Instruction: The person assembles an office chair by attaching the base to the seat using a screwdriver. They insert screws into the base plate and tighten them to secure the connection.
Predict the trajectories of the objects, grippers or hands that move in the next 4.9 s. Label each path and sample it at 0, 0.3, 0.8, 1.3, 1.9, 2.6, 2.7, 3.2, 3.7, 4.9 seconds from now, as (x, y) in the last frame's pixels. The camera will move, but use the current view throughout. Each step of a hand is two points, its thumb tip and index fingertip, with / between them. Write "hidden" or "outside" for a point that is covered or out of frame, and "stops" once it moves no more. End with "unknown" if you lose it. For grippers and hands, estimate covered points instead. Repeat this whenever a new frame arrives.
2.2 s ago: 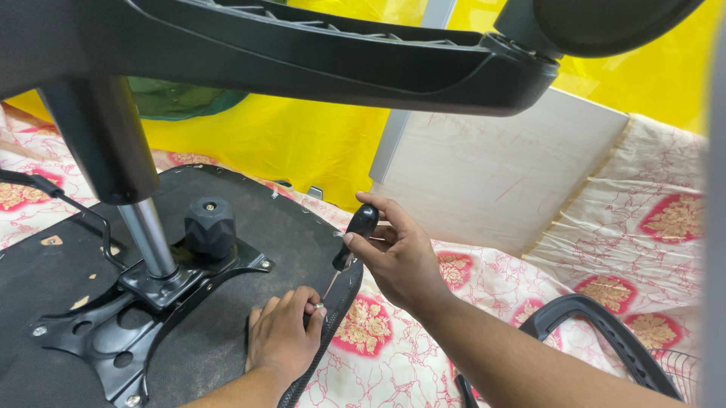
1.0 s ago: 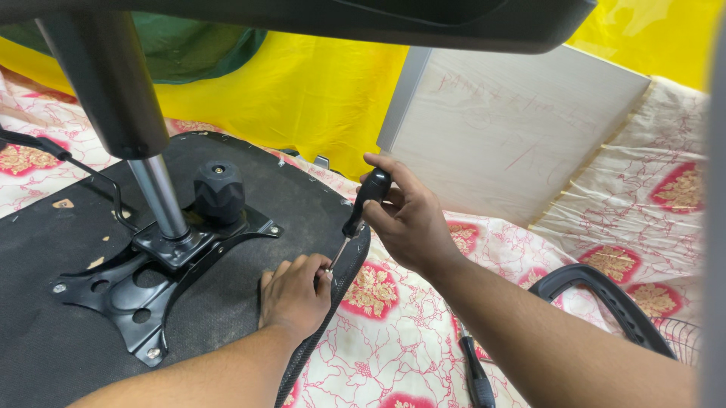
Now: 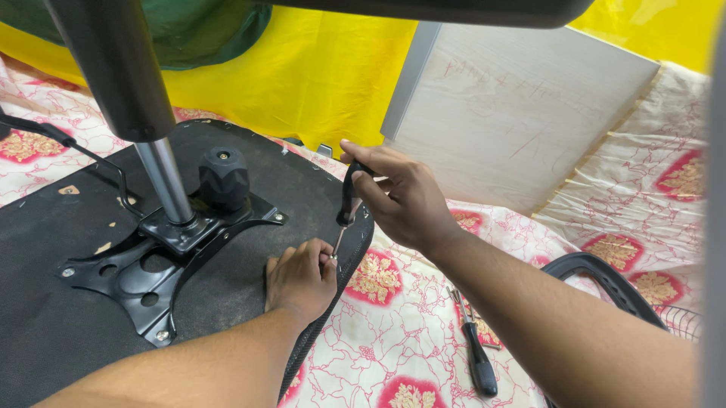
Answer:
right hand: (357, 176)/(343, 146) (348, 180)/(348, 154) (350, 187)/(343, 158) (362, 177)/(348, 143) (357, 177)/(344, 141) (332, 191)/(330, 158) (332, 192)/(331, 158) (350, 182)/(340, 148) (351, 180)/(338, 147) (363, 179)/(348, 150)

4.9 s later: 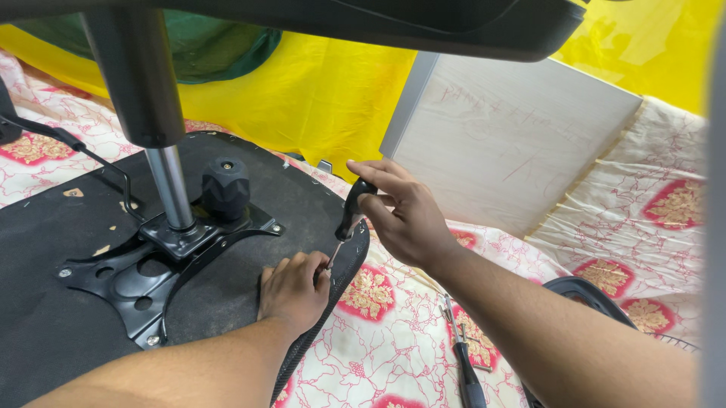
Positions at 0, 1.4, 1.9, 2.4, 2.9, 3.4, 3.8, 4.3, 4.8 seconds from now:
black-handled screwdriver: (347, 223) (339, 227) (335, 228) (341, 226) (339, 228) (344, 226) (339, 227) (328, 231) (331, 229)
right hand: (361, 195)/(348, 166) (344, 202)/(339, 168) (332, 205)/(330, 174) (335, 206)/(330, 175) (344, 202)/(335, 173) (356, 201)/(341, 164) (339, 204)/(327, 167) (329, 205)/(312, 171) (318, 204)/(313, 173)

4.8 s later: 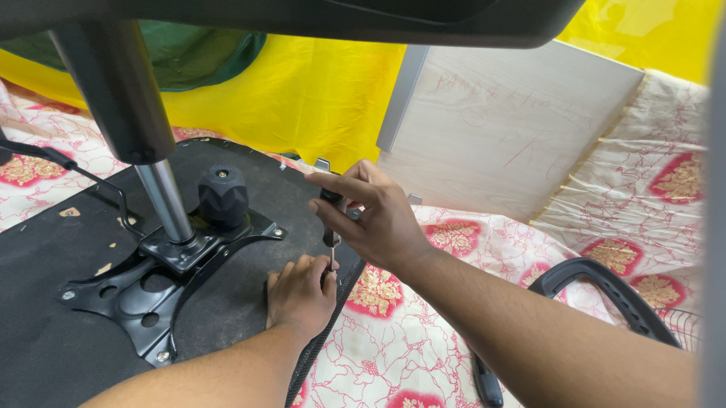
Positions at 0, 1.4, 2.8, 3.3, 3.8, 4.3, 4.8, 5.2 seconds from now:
black-handled screwdriver: (331, 230) (338, 233) (348, 221) (344, 215) (345, 214) (344, 213) stops
small silver screw: (332, 271) (331, 287) stops
left hand: (334, 275)/(331, 267) (321, 210)/(336, 211) (365, 222)/(341, 167) (365, 211)/(336, 156) (378, 216)/(335, 146) (365, 207)/(344, 152) (362, 203)/(322, 131) (375, 206)/(328, 143)
right hand: (316, 207)/(308, 175) (331, 206)/(324, 173) (353, 196)/(347, 181) (348, 189)/(351, 169) (343, 190)/(352, 181) (342, 192)/(362, 179) (350, 191)/(352, 182) (342, 187)/(357, 186)

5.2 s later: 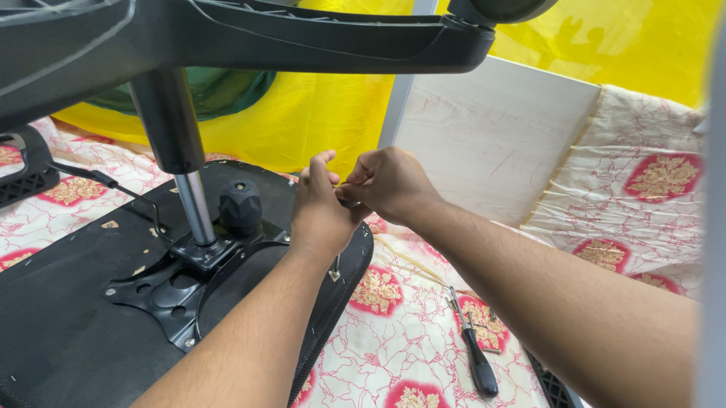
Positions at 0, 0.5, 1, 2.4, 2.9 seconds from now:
black-handled screwdriver: (344, 211) (344, 218) (347, 213) (347, 223) (352, 226)
left hand: (372, 208)/(329, 156) (364, 206)/(341, 168) (378, 209)/(334, 157) (375, 206)/(320, 134) (368, 200)/(342, 155)
right hand: (342, 192)/(355, 191) (342, 191)/(362, 182) (339, 192)/(345, 189) (348, 192)/(364, 188) (356, 183)/(359, 181)

